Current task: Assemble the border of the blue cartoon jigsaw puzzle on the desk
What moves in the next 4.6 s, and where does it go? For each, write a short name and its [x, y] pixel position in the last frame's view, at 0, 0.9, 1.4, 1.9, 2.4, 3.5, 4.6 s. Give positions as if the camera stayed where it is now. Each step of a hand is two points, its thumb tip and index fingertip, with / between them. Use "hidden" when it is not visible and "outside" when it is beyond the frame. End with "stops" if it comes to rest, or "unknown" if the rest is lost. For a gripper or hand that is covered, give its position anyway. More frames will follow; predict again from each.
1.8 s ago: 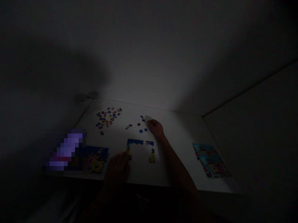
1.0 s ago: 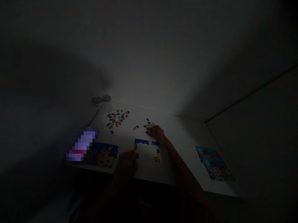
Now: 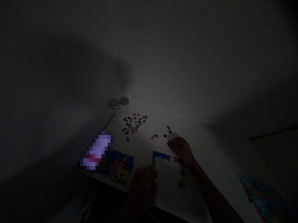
blue jigsaw edge piece: hidden hidden hidden hidden [183, 147] [185, 155] [175, 145]
right hand: [169, 145]/[169, 143] [171, 143]/[171, 141] [172, 143]/[171, 141] [173, 143]/[173, 142] [185, 148]/[182, 145] [188, 157]/[184, 154] [176, 149]/[176, 145]

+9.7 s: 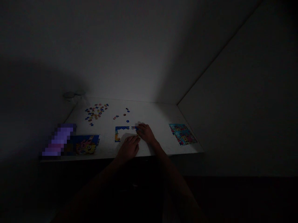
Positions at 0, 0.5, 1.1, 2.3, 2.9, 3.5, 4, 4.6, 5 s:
blue jigsaw edge piece: [128, 121] [128, 121] hidden [130, 123] [131, 123] [131, 124] [129, 127] stops
left hand: [138, 145]/[141, 140] [138, 146]/[141, 141] [127, 127]/[127, 124] [127, 129]/[128, 128] stops
right hand: [137, 131]/[136, 128] [138, 131]/[136, 128] [129, 122]/[129, 120] [131, 123]/[130, 122] [135, 122]/[131, 121] [132, 124]/[132, 123] [132, 127]/[130, 126] stops

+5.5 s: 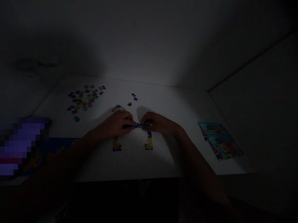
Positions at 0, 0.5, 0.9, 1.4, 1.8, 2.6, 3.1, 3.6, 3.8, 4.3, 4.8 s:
red and dark patterned jigsaw piece: [129, 104] [129, 104] [129, 104] [129, 104] [129, 104] [129, 104] [129, 104] [129, 104] [129, 104] [132, 106] [136, 110]
left hand: [132, 128]/[136, 128] [133, 129]/[136, 128] [134, 130]/[138, 129] [135, 128]/[137, 128] [132, 123]/[135, 124] [130, 124]/[131, 126] [130, 122]/[132, 123] [113, 108]/[118, 105] [107, 107]/[115, 97] [114, 109]/[119, 105] [115, 108]/[121, 107]
right hand: [144, 129]/[142, 127] [144, 128]/[142, 126] [143, 128]/[142, 126] [143, 128]/[141, 126] [143, 129]/[141, 126] [138, 126]/[138, 124] [139, 126]/[138, 125] [143, 114]/[143, 115] [141, 113]/[140, 113] [135, 109]/[130, 107] [137, 112]/[135, 109]

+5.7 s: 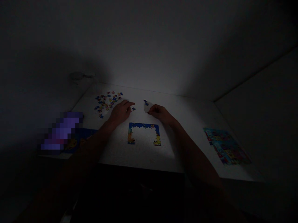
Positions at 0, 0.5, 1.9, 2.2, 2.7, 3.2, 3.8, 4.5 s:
red and dark patterned jigsaw piece: [149, 113] [139, 137] [135, 141] [135, 142] [135, 143] [135, 143] [140, 143] [147, 143]
left hand: [129, 108]/[135, 105] [136, 119]/[139, 119] [139, 119]/[136, 122] [139, 119]/[137, 122] [139, 119]/[136, 122] [134, 110]/[138, 110] [126, 152]/[133, 147] [128, 151]/[133, 147]
right hand: [149, 113]/[151, 112] [141, 137]/[139, 138] [138, 140]/[134, 142] [137, 143]/[135, 142] [136, 143]/[134, 142] [136, 143]/[134, 142] [141, 144]/[140, 142] [148, 140]/[145, 141]

